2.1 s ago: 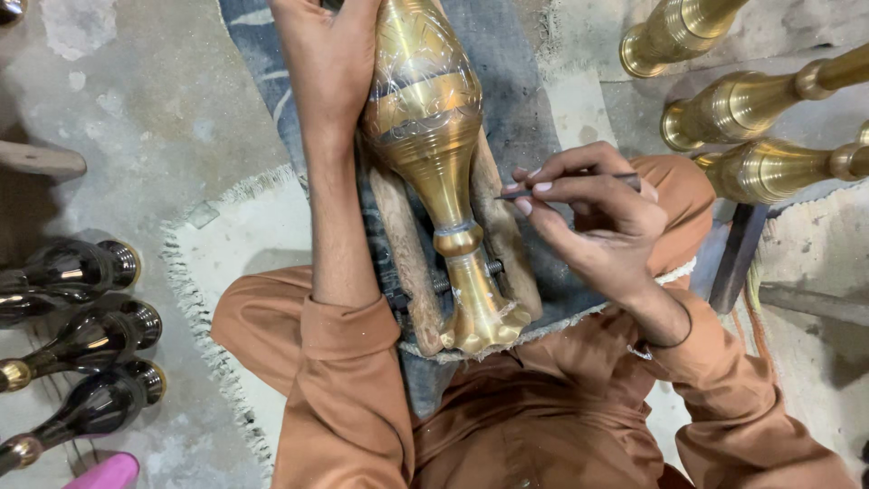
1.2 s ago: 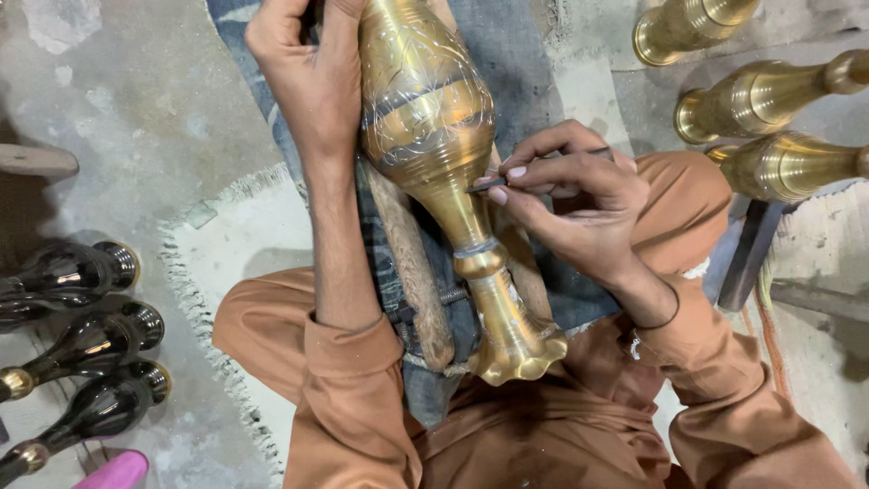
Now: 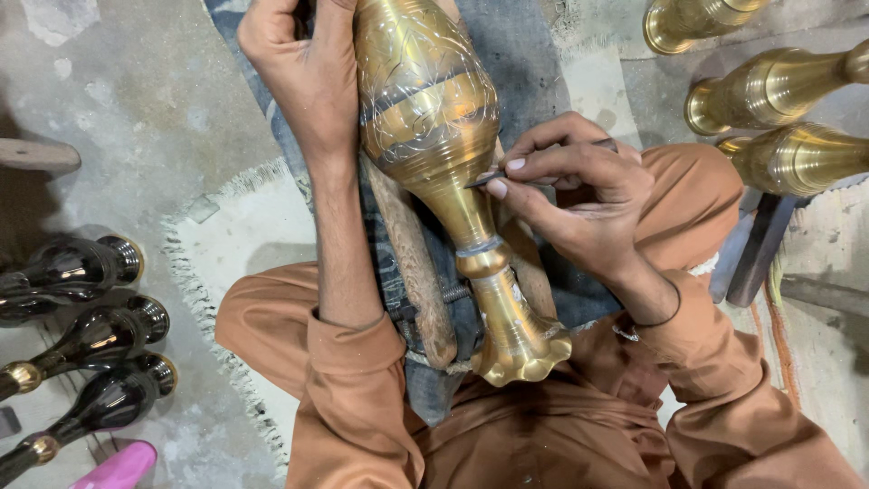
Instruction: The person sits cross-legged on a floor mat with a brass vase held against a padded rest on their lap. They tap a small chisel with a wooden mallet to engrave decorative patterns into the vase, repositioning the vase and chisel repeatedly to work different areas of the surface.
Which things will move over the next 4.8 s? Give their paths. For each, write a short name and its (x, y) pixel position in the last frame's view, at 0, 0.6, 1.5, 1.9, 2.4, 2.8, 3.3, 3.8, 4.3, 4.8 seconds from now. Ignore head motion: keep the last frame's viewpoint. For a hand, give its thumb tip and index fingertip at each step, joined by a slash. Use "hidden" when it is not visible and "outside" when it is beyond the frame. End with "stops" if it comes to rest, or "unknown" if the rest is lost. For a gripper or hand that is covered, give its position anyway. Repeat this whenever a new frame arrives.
engraved brass vase: (443, 164) (442, 165) (440, 161) (439, 161) (438, 161) (437, 159) (436, 159) (444, 150) (451, 158) (466, 156)
small metal chisel: (542, 166) (539, 169) (537, 171) (535, 174) (538, 178) (537, 184) (537, 192) (591, 158) (545, 182) (542, 183)
left hand: outside/(340, 3) outside/(338, 3) outside/(337, 0) outside outside outside outside outside/(331, 3) outside/(352, 1) outside/(362, 32)
right hand: (502, 183)/(516, 169) (499, 189)/(513, 174) (498, 195)/(509, 179) (498, 195)/(509, 179) (499, 202)/(510, 186) (501, 204)/(511, 191) (500, 213)/(513, 200) (552, 179)/(566, 159) (500, 203)/(506, 178) (500, 200)/(494, 185)

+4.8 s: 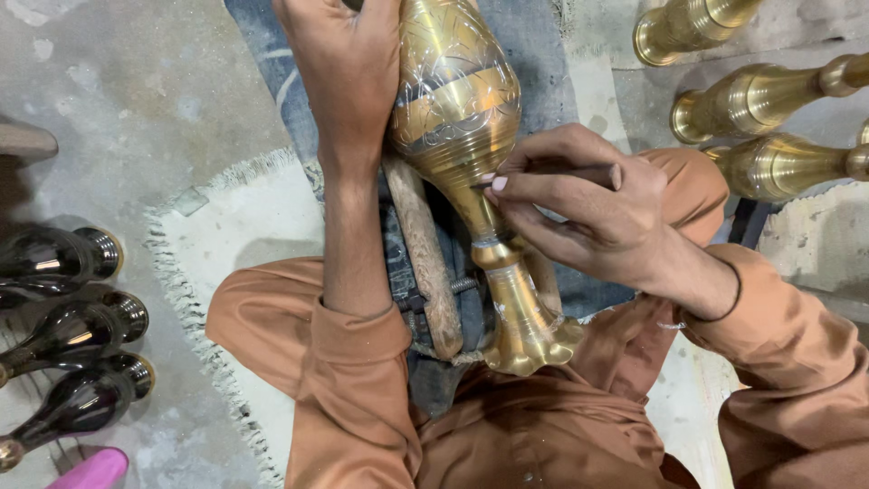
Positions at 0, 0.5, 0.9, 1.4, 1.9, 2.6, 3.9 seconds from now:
engraved brass vase: (466, 155) (467, 154) (466, 155) (464, 155) (457, 155) (448, 160) (436, 161)
small metal chisel: (546, 179) (546, 174) (548, 172) (543, 172) (541, 174) (531, 173) (527, 172)
left hand: outside/(367, 27) outside/(364, 31) outside/(361, 24) outside/(367, 39) outside/(363, 35) outside/(355, 15) outside/(330, 12)
right hand: (503, 196)/(499, 180) (500, 193)/(498, 176) (499, 192)/(497, 175) (504, 199)/(501, 180) (502, 202)/(499, 186) (498, 204)/(497, 192) (498, 209)/(498, 197)

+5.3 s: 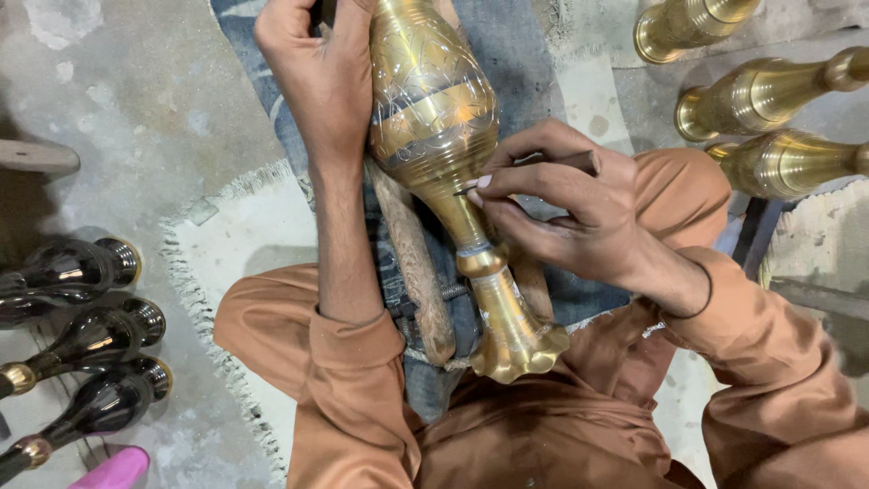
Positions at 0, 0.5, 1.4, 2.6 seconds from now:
left hand: outside/(357, 13) outside/(342, 25) outside/(341, 21) outside/(346, 8)

